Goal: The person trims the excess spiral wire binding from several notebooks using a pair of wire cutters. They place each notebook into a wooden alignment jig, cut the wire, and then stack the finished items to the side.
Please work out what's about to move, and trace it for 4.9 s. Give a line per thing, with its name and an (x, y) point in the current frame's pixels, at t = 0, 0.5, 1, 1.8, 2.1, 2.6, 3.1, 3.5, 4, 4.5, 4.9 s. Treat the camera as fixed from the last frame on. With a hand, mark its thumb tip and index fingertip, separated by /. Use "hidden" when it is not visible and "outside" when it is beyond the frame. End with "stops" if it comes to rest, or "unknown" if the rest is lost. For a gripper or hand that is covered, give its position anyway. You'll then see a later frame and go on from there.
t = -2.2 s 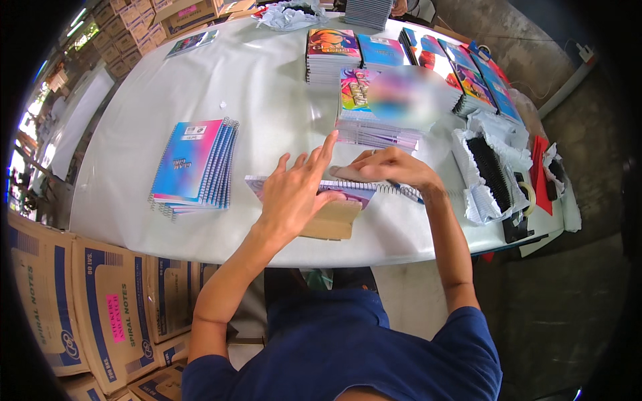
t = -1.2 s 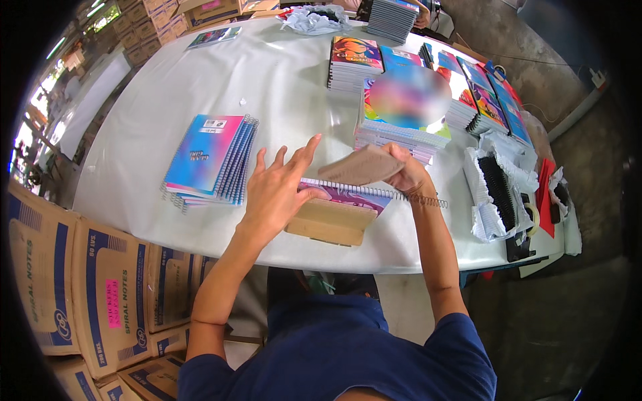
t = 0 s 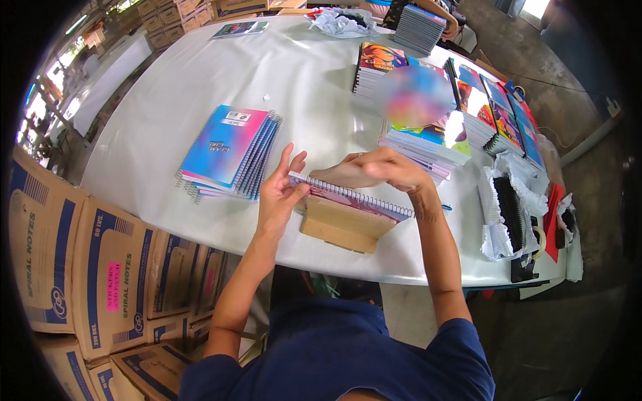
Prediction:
pink and blue Glam Girl notebook: (349, 199) (351, 198) (347, 200) (337, 180) (298, 142) (222, 145) stops
pink and blue Glam Girl notebook: (428, 122) (428, 122) (428, 122) (428, 122) (428, 122) (425, 119) (434, 117) (385, 192) (359, 202) (359, 202) (351, 203)
brown flat pad: (345, 174) (353, 175) (383, 185) stops
blue-handled wire cutters: (443, 208) (443, 208) (433, 208) (398, 258) (436, 202) (453, 212) stops
black spiral wire coil: (357, 196) (354, 188) (372, 223) (377, 196) (298, 125) (250, 148) stops
left hand: (311, 183)/(288, 145) (310, 177)/(310, 149) (349, 252)/(367, 208) (354, 223)/(373, 194) (280, 152)/(284, 105) (247, 178)/(242, 140) (365, 131)/(335, 89) (343, 178)/(358, 162) (297, 194)/(273, 146) (304, 184)/(269, 131) (402, 217)/(414, 173)
right hand: (359, 167)/(345, 171) (358, 180)/(358, 173) (425, 224)/(432, 202) (379, 259)/(373, 245) (431, 205)/(434, 192) (457, 136)/(466, 149) (467, 148)/(477, 151) (405, 222)/(414, 207) (495, 187)/(494, 178) (506, 182)/(508, 183) (453, 193)/(451, 185)

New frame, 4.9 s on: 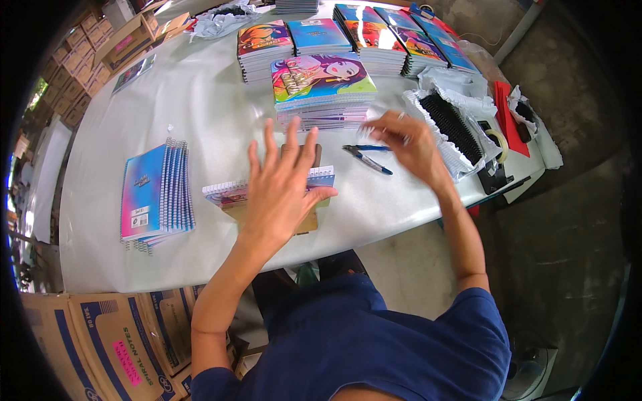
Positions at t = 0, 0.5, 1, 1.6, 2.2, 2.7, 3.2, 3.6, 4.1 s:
brown flat pad: (303, 156) (303, 156) (301, 158) (349, 162) (317, 161) (298, 155) (294, 150) (265, 163) (253, 156)
black spiral wire coil: (391, 134) (368, 178) (364, 187) (355, 177) (345, 173) (337, 166) (320, 170) (304, 172) (284, 175)
left hand: (324, 183)/(314, 134) (329, 184)/(329, 152) (344, 202)/(341, 160) (326, 191)/(308, 124) (302, 193)/(280, 128) (282, 193)/(257, 130) (268, 194)/(240, 130) (252, 196)/(218, 137) (240, 191)/(188, 149)
right hand: (373, 136)/(367, 128) (350, 183)/(350, 180) (318, 160)/(312, 149) (362, 153)/(335, 157) (316, 160)/(313, 160) (312, 139)/(291, 150) (296, 144)/(283, 155) (267, 157)/(262, 161) (258, 143)/(254, 155)

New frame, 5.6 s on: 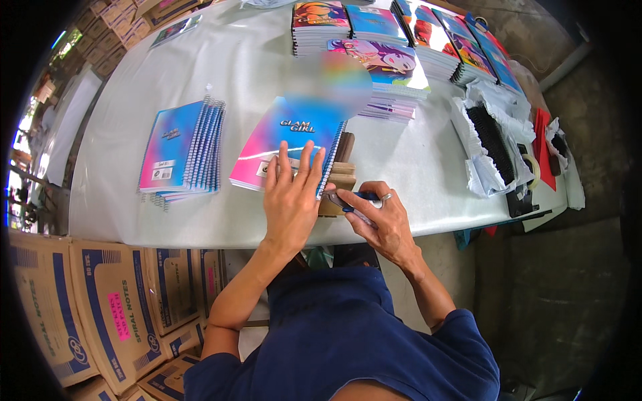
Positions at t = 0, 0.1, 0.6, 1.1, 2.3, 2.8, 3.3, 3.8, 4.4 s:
pink and blue Glam Girl notebook: (289, 143) (288, 143) (165, 90) (163, 94) (172, 141) stops
pink and blue Glam Girl notebook: (379, 65) (379, 65) (379, 65) (379, 65) (351, 79) (310, 168) (307, 165) stops
blue-handled wire cutters: (354, 202) (346, 213) (401, 145) (407, 151) stops
black spiral wire coil: (333, 157) (333, 156) (151, 91) (112, 98) (197, 139) stops
left hand: (311, 187)/(319, 147) (310, 187)/(320, 148) (155, 126)/(135, 92) (119, 122)/(137, 98) (260, 94)/(248, 64) (269, 179)/(252, 139) (226, 168)/(196, 139) (249, 146)/(221, 107) (368, 172)/(368, 136)
right hand: (347, 215)/(342, 193) (346, 220)/(337, 204) (399, 148)/(398, 126) (193, 100)/(190, 79) (402, 96)/(414, 97) (372, 194)/(362, 163) (469, 119)/(474, 119) (473, 118)/(474, 114) (390, 158)/(389, 146)

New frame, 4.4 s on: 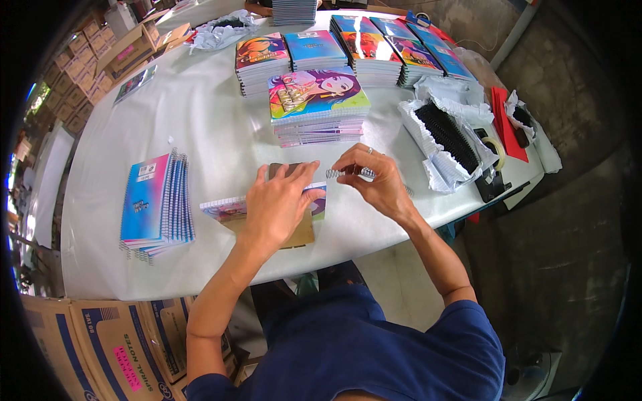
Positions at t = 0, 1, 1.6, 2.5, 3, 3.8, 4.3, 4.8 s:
blue-handled wire cutters: (363, 170) (363, 170) (363, 170) (363, 170) (365, 166) (365, 206) (344, 210) (384, 172)
black spiral wire coil: (363, 173) (355, 182) (365, 176) (369, 189) (357, 199) (361, 187) (350, 176) (357, 180)
left hand: (321, 197)/(315, 163) (320, 196)/(313, 162) (320, 198)/(314, 163) (319, 202)/(318, 167) (333, 208)/(338, 170) (327, 201)/(336, 163) (321, 201)/(334, 165) (329, 201)/(331, 162)
right hand: (340, 179)/(336, 168) (340, 173)/(344, 160) (333, 173)/(330, 165) (337, 200)/(335, 186) (355, 184)/(351, 160) (348, 222)/(368, 191) (331, 225)/(352, 209) (367, 166)/(375, 155)

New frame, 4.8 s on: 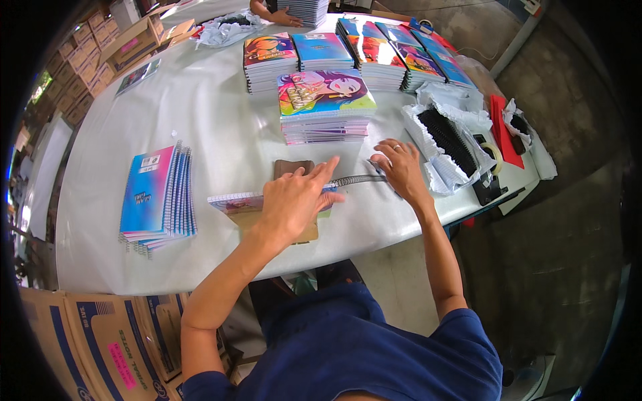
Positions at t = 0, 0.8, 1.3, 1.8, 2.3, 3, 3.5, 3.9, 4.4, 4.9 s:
pink and blue Glam Girl notebook: (271, 200) (266, 206) (268, 204) (271, 202) (275, 201) (279, 201) (281, 201) (280, 197) (281, 194) (253, 195)
brown flat pad: (294, 169) (294, 169) (290, 172) (343, 167) (322, 170) (289, 174) (265, 182) (255, 178) (271, 171) (297, 172)
black spiral wire coil: (361, 178) (365, 197) (348, 197) (359, 185) (341, 187) (331, 185) (300, 188) (279, 190) (280, 184) (284, 197)
left hand: (334, 198)/(336, 160) (332, 208)/(331, 174) (336, 211)/(345, 163) (322, 202)/(307, 137) (304, 203)/(284, 138) (278, 204)/(251, 141) (257, 206)/(219, 148) (241, 201)/(191, 163) (229, 194)/(225, 172) (268, 225)/(256, 187)
right hand: (370, 166)/(377, 156) (342, 170)/(342, 175) (302, 193)/(294, 176) (354, 169)/(333, 167) (349, 159)/(325, 164) (307, 165)/(297, 171) (278, 169)/(273, 172) (273, 153)/(266, 167) (276, 182)/(275, 172) (379, 183)/(375, 164)

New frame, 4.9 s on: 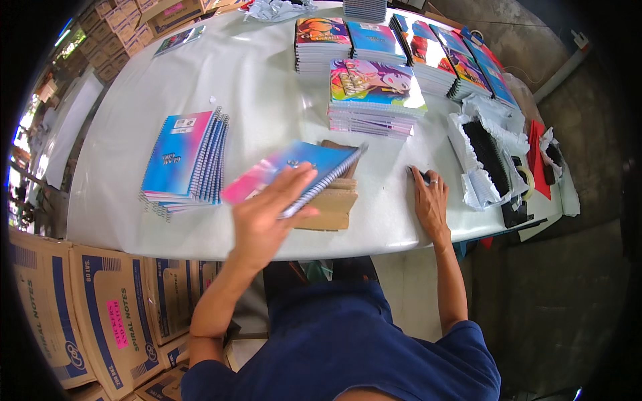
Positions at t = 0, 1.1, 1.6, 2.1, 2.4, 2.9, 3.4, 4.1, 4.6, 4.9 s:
pink and blue Glam Girl notebook: (296, 172) (286, 161) (172, 127) (179, 154) stops
pink and blue Glam Girl notebook: (375, 83) (375, 83) (375, 83) (380, 84) (369, 75) (328, 179) (320, 177) (313, 181) (311, 183) (308, 186)
blue-handled wire cutters: (425, 179) (335, 231) (408, 165) (416, 170) stops
black spiral wire coil: (326, 180) (327, 165) (193, 121) (203, 146) (199, 150) stops
black spiral wire coil: hidden hidden hidden hidden hidden hidden hidden (421, 172) (398, 185) (395, 187)
left hand: (310, 206)/(306, 165) (310, 195)/(318, 159) (187, 167)/(177, 131) (226, 162)/(219, 130) (286, 110)/(258, 77) (288, 185)/(278, 145) (242, 184)/(216, 143) (369, 190)/(371, 137) (368, 188)/(378, 155) (378, 196)/(387, 164)
right hand: (416, 186)/(417, 167) (338, 222)/(329, 214) (413, 157)/(414, 151) (417, 92)/(426, 100) (415, 96)/(425, 95) (366, 202)/(367, 178) (467, 138)/(472, 134) (411, 165)/(405, 157) (391, 189)/(387, 178) (393, 191)/(392, 182)

